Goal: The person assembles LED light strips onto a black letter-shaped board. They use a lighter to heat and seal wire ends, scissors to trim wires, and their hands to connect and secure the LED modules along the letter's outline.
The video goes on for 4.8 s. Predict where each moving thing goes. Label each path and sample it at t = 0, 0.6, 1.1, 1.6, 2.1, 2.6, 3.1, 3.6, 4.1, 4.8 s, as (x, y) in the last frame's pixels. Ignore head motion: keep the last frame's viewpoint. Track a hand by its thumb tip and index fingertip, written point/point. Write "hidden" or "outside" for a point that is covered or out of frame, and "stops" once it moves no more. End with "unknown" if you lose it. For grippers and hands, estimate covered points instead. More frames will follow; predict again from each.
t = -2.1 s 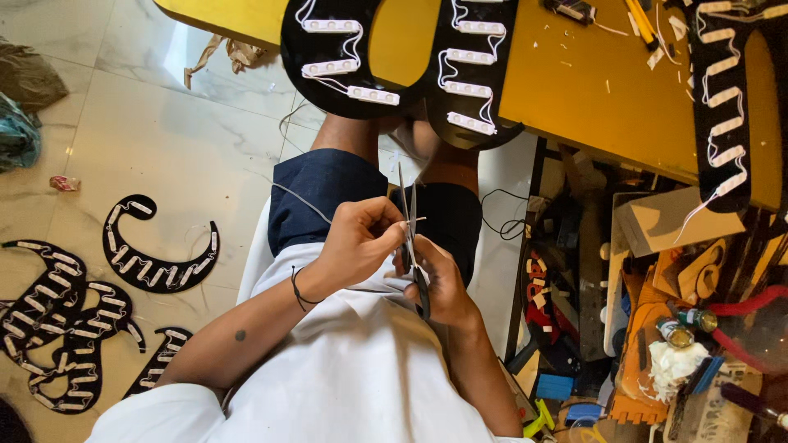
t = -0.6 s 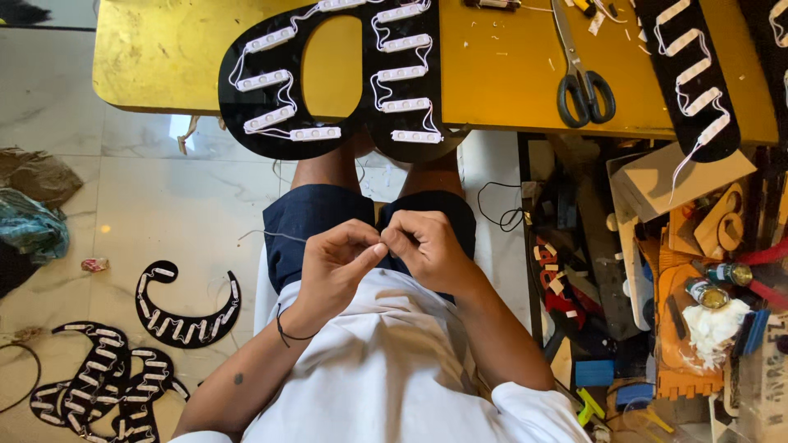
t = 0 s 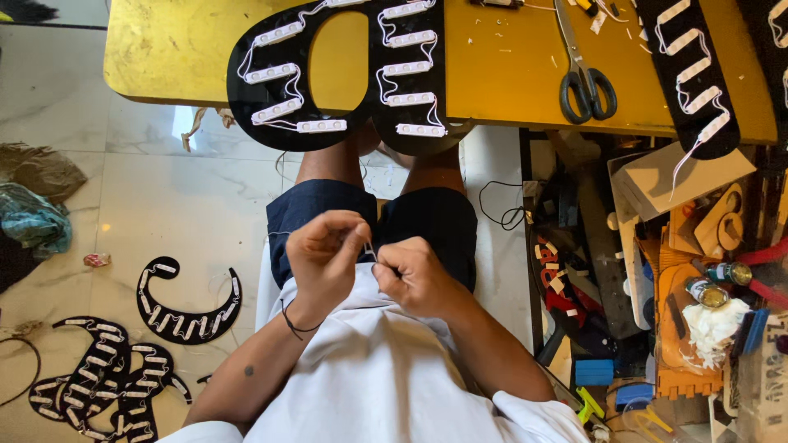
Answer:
dark purple lighter: (497, 2) (497, 2) (497, 2) outside outside (400, 219) (398, 225) (398, 224) (398, 225) (449, 225)
thin white wire: (359, 240) (347, 230) (380, 213) (361, 161) (369, 164) (362, 199) (362, 214) stops
left hand: (365, 224)/(364, 228) (326, 223)/(349, 188) (357, 203)/(373, 193) (374, 163)/(391, 161) (371, 164)/(376, 170) (367, 197)/(366, 200) (368, 214)/(365, 220) stops
right hand: (371, 264)/(396, 283) (381, 268)/(387, 278) (417, 199)/(418, 204) outside outside (413, 194)/(389, 227) (411, 199)/(382, 228) (414, 198)/(385, 227) (414, 199)/(385, 229) (419, 216)/(414, 197)

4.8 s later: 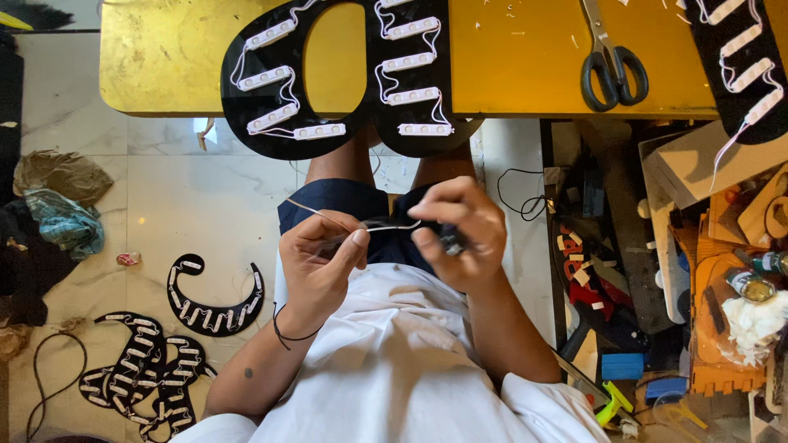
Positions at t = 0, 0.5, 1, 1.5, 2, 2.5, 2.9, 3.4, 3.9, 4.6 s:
dark purple lighter: (451, 237) (432, 251) (477, 263) (443, 266) (630, 231) (487, 261) (450, 279) (412, 251) (396, 251) (396, 252)
thin white wire: (359, 229) (375, 249) (378, 256) (388, 265) (354, 262) (370, 260) (360, 266) (366, 268) (372, 271) (374, 274)
left hand: (366, 228)/(364, 233) (386, 244)/(376, 262) (385, 254)/(374, 272) (395, 261)/(391, 272) (356, 259)/(351, 278) (375, 260)/(376, 264) (362, 255)/(371, 258) (373, 263)/(378, 280) (379, 265)/(388, 281) (379, 267)/(387, 286)
right hand: (415, 234)/(410, 212) (415, 222)/(412, 224) (442, 243)/(443, 219) (422, 229)/(420, 238) (620, 210)/(623, 218) (447, 257)/(441, 237) (409, 264)/(407, 277) (427, 227)/(400, 246) (406, 233)/(384, 246) (404, 235)/(383, 246)

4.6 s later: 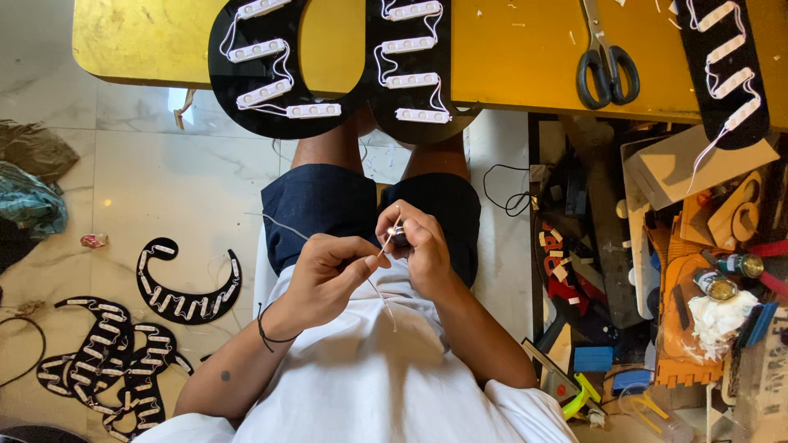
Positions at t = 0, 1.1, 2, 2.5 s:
dark purple lighter: (398, 236) (432, 254) (666, 34) outside
thin white wire: (372, 258) (372, 260) (343, 238) outside
left hand: (377, 252)/(385, 271) (375, 257)/(383, 276) (347, 229)/(358, 237) outside
right hand: (402, 221)/(378, 232) (392, 237)/(391, 237) (636, 28)/outside outside

